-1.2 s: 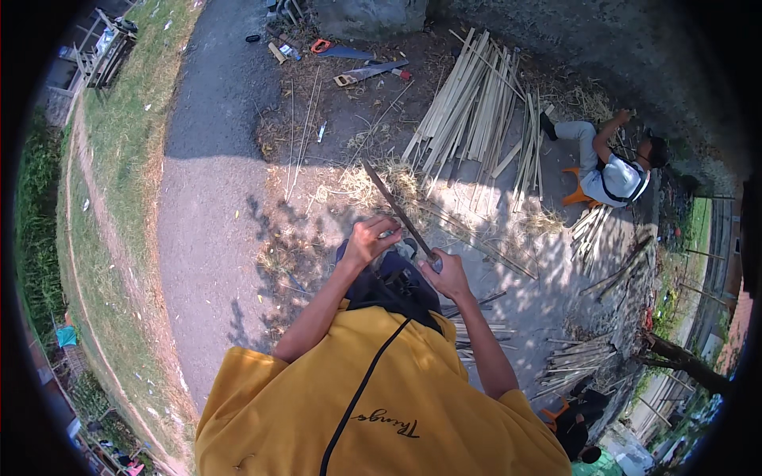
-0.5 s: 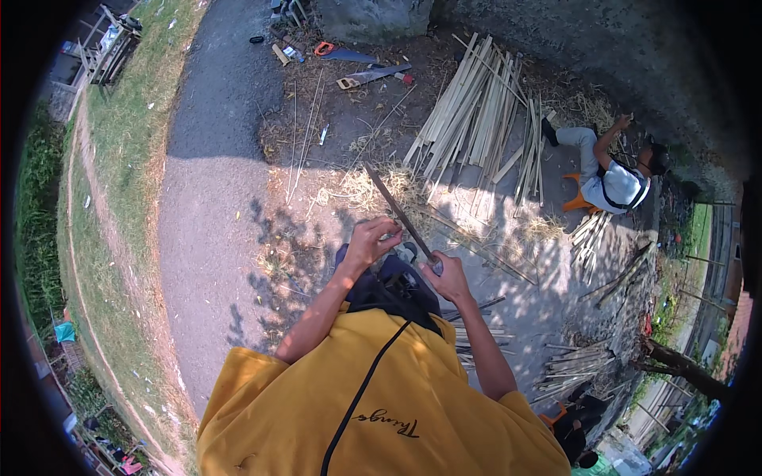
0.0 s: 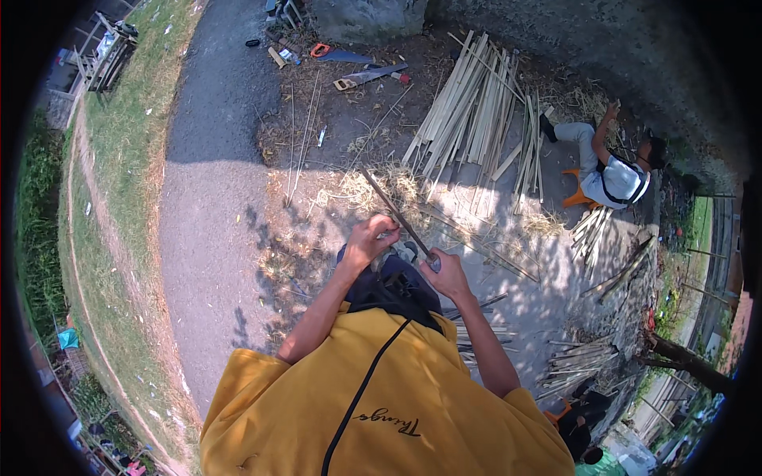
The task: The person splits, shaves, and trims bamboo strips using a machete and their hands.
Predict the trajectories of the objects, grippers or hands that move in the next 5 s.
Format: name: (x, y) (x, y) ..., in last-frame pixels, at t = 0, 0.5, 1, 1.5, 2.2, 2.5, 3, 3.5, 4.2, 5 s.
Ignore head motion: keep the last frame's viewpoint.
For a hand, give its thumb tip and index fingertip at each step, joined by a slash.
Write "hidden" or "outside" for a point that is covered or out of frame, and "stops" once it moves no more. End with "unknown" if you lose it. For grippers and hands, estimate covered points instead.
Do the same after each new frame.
machete with wooden handle: (402, 220) (394, 234) (385, 233) (393, 235) (427, 227) (477, 214) (520, 212) (544, 238) (532, 249) (518, 226)
long green-skinned bamboo strip: hidden hidden hidden hidden (412, 231) (424, 228) (416, 193) (431, 191) (418, 183) (384, 104)
left hand: (396, 232)/(391, 225) (390, 186)/(395, 169) (389, 194)/(388, 182) (381, 194)/(375, 181) (402, 217)/(412, 226) (408, 212)/(415, 210) (427, 178)/(437, 184) (445, 167)/(446, 167) (439, 172)/(439, 165) (425, 160)/(420, 150)
right hand: (420, 260)/(427, 252) (413, 259)/(421, 255) (415, 259)/(420, 251) (416, 260)/(422, 254) (437, 267)/(443, 271) (456, 267)/(463, 274) (462, 290)/(476, 288) (471, 327)/(491, 311) (468, 334)/(484, 322) (467, 299)/(482, 294)

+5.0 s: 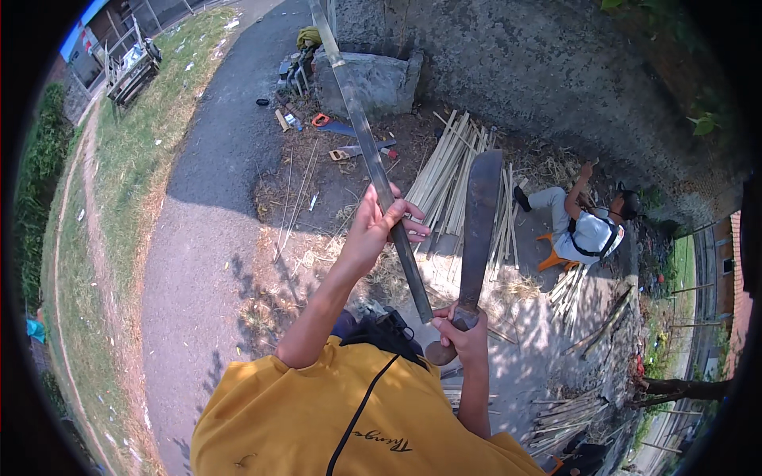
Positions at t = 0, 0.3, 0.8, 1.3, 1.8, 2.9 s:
machete with wooden handle: (475, 252) (472, 222) (499, 118) (481, 152) (487, 178) (482, 284)
long green-skinned bamboo strip: (370, 155) (357, 83) (423, 98) (435, 124) (459, 162) (477, 248)
left hand: (397, 195)/(394, 190) (388, 224)/(386, 220) (372, 273)/(374, 270) (357, 284)/(360, 283) (355, 286)/(356, 286) (357, 191)/(392, 207)
right hand: (435, 319)/(449, 314) (442, 272)/(453, 277) (443, 150)/(451, 162) (433, 187)/(441, 193) (436, 211)/(447, 217) (506, 252)/(504, 260)

